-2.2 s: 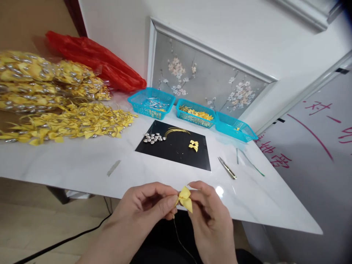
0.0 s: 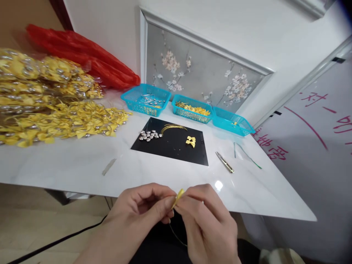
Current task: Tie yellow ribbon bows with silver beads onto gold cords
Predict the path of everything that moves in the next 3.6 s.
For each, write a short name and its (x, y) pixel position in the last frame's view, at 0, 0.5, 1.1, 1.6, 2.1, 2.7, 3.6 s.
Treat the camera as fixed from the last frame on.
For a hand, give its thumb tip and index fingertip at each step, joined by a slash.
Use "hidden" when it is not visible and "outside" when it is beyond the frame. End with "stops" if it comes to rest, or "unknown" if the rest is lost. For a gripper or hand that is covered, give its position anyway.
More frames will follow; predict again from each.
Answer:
yellow ribbon bow: (178, 197) (161, 174) (170, 179) stops
silver bead: hidden hidden hidden hidden hidden (179, 168) (177, 184)
needle with yellow thread: (173, 231) (197, 223) (217, 215) (185, 184) (185, 182) hidden hidden
left hand: (175, 198)/(176, 200) (155, 175)/(155, 176) (167, 175)/(171, 180) (158, 132)/(157, 127) (166, 134)/(166, 128) (185, 171)/(182, 166) (175, 185)/(183, 182)

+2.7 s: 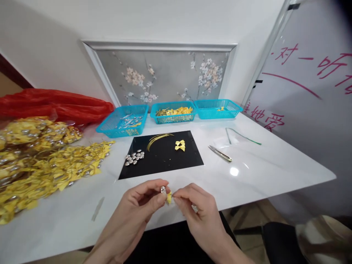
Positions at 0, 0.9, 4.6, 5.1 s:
yellow ribbon bow: (169, 198) (169, 198) (184, 225) (190, 221)
silver bead: (163, 190) (169, 207) (185, 234) (188, 229)
left hand: (169, 192)/(169, 186) (167, 209)/(176, 202) (182, 224)/(189, 226) (186, 220)/(193, 213)
right hand: (179, 196)/(170, 202) (176, 204)/(168, 208) unknown

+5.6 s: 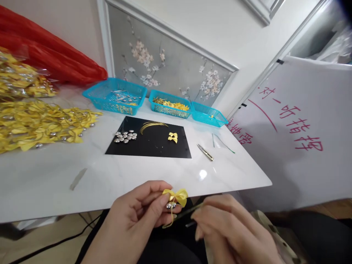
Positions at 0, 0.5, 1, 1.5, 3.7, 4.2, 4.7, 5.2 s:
yellow ribbon bow: (175, 196) (176, 194) (176, 194) (177, 198) hidden hidden (170, 196) (177, 215)
silver bead: (171, 205) (171, 205) (170, 209) (171, 209) hidden hidden (155, 226) (156, 223)
needle with yellow thread: hidden (181, 214) (180, 208) (180, 207) hidden hidden (164, 209) (174, 206)
left hand: (176, 195)/(175, 192) (169, 193)/(170, 194) (167, 196)/(170, 196) (168, 198)/(175, 201) unknown

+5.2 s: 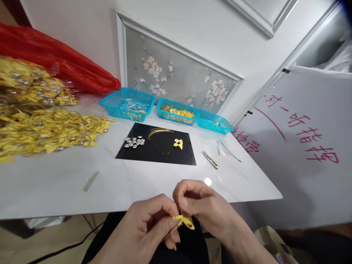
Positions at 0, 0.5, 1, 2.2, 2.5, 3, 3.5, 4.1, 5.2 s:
yellow ribbon bow: (183, 221) (177, 223) (173, 207) (180, 204) (185, 199) (182, 195) (185, 211) (183, 224) (184, 214)
silver bead: (163, 226) (164, 223) (164, 220) (177, 215) (183, 209) (177, 209) (178, 223) (175, 229) (175, 219)
needle with yellow thread: (181, 211) (189, 190) (216, 175) hidden hidden (191, 213) (181, 233) (184, 205) (191, 206)
left hand: (179, 216)/(177, 230) (179, 209)/(171, 226) (170, 197)/(165, 213) (173, 201)/(169, 211) (175, 197)/(170, 207) (175, 194)/(168, 206) (180, 209)/(180, 204) (181, 215)/(184, 224) (179, 216)/(173, 190)
right hand: (178, 198)/(184, 203) (230, 149)/(233, 156) (268, 145)/(270, 150) (224, 182)/(223, 179) (186, 213)/(183, 208) (194, 224)/(186, 227) (182, 208)/(178, 212) (189, 198)/(186, 205) (189, 211)/(188, 228)

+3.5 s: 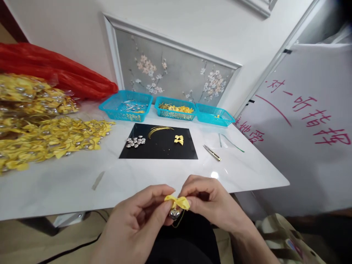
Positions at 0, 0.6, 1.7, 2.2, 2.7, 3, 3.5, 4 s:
yellow ribbon bow: (177, 202) (176, 213) (175, 205) (170, 205) (171, 184) (169, 181) (159, 174) (158, 172)
silver bead: (174, 213) (170, 219) (172, 210) (172, 198) (172, 191) (168, 187) (162, 180) (158, 176)
needle with yellow thread: (179, 222) (180, 197) (186, 198) (185, 189) (185, 198) (187, 199) (185, 187) (188, 182)
left hand: (176, 201)/(177, 196) (177, 206)/(181, 214) (175, 207)/(170, 184) (163, 192)/(170, 181) (171, 183)/(173, 179) (163, 181)/(169, 182) (158, 174)/(162, 174) (126, 145)/(128, 142)
right hand: (178, 199)/(176, 203) (185, 190)/(183, 196) (184, 202)/(185, 217) (178, 194)/(178, 204) (183, 181)/(179, 187) (179, 173)/(175, 181) (185, 163)/(178, 162) (192, 158)/(190, 159)

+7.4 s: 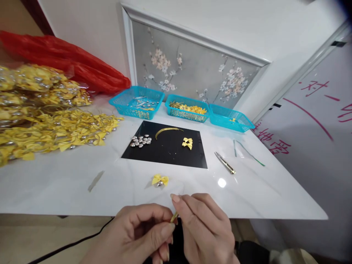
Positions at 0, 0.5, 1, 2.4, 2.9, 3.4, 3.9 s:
yellow ribbon bow: (161, 180) (161, 180) (161, 180) (161, 180) (161, 183) (172, 191) (175, 194)
silver bead: (160, 184) (160, 184) (160, 184) (160, 184) (160, 186) (173, 196) hidden
gold cord: (174, 217) (174, 218) (176, 233) (175, 216) (179, 205) (180, 210) (179, 213)
right hand: (182, 206)/(174, 198) (182, 209)/(172, 199) (178, 215)/(167, 221) (187, 202)/(179, 213) (189, 193)/(183, 203) (189, 192)/(181, 200) (194, 199)/(180, 203)

